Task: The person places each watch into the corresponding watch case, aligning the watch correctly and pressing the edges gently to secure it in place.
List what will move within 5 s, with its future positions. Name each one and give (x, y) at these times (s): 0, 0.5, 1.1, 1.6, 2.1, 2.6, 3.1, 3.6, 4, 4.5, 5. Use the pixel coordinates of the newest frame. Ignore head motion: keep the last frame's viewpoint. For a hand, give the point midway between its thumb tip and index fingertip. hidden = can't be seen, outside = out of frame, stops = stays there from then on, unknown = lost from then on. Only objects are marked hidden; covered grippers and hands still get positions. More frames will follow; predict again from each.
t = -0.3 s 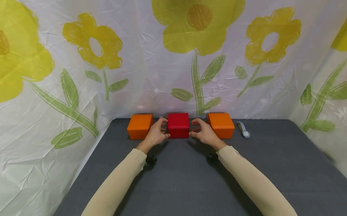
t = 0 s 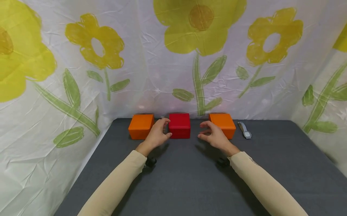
orange watch box: (223, 125) (223, 125) (223, 125) (223, 126) (222, 125) (221, 127) (220, 132) stops
left hand: (168, 127) (189, 129) (208, 129) (211, 128) (211, 127) (210, 128) (208, 133) stops
right hand: (196, 130) (215, 131) (227, 126) (227, 127) (226, 126) (226, 129) (225, 134) (225, 137) (225, 137) (223, 137) (222, 140)

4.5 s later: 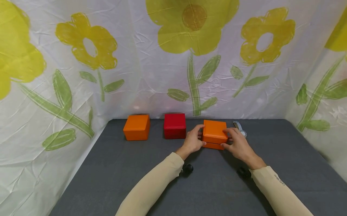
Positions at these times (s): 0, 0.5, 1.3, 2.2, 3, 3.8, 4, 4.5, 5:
left hand: (202, 134) (202, 133) (201, 131) (201, 132) (202, 132) (210, 131) (212, 132) (212, 134) (212, 135)
right hand: (219, 137) (217, 140) (218, 129) (219, 112) (225, 109) (239, 125) (238, 127) (237, 132) (236, 132)

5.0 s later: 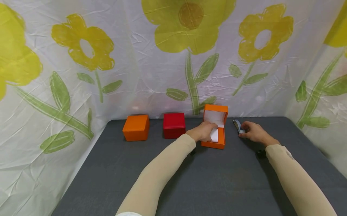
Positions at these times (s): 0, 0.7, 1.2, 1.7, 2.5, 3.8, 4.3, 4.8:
gray wristwatch: (240, 130) (239, 130) (240, 129) (237, 130) (234, 138) (228, 136) (217, 137) (208, 141)
white watch cushion: (214, 135) (214, 134) (214, 132) (213, 133) (208, 135) (203, 140) (202, 141) (198, 143)
left hand: (212, 134) (211, 133) (211, 130) (209, 131) (204, 134) (199, 138) (198, 139) (195, 141)
right hand: (236, 131) (235, 131) (236, 129) (234, 129) (229, 137) (225, 136) (214, 138) (205, 141)

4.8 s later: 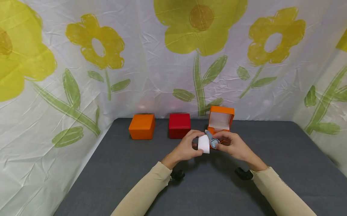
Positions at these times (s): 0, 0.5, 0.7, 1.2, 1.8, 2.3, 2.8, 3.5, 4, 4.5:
gray wristwatch: (214, 142) (209, 144) (208, 143) (206, 140) (207, 138) (206, 136) (206, 144) stops
white watch cushion: (204, 144) (201, 143) (200, 142) (199, 140) (200, 139) (199, 136) (200, 140) (202, 144) stops
left hand: (201, 142) (198, 140) (197, 140) (195, 138) (196, 138) (195, 136) (195, 139) (197, 142) stops
right hand: (211, 142) (206, 144) (205, 142) (203, 142) (205, 140) (204, 139) (204, 143) (204, 145) stops

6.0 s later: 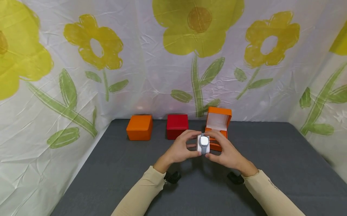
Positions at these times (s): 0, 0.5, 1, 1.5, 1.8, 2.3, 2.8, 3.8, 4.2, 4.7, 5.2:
gray wristwatch: (204, 142) (204, 142) (211, 138) (215, 135) (216, 134) (217, 133) (217, 134) (217, 136) stops
white watch cushion: (203, 145) (204, 144) (210, 140) (215, 138) stops
left hand: (198, 143) (199, 142) (205, 138) (210, 135) (211, 135) (212, 134) (212, 134) (210, 136) (204, 138) stops
right hand: (201, 144) (202, 144) (209, 139) (214, 136) (215, 136) (215, 135) (215, 135) (216, 135) (223, 127) (224, 114) (223, 113)

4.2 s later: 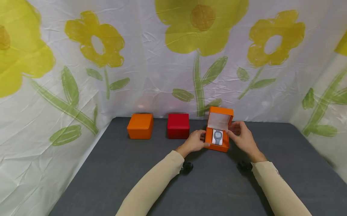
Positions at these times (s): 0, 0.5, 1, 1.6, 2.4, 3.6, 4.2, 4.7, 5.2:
right hand: (225, 127) (226, 114) (225, 113) (225, 120) (225, 123) (223, 140) (222, 142) (222, 143) (224, 139)

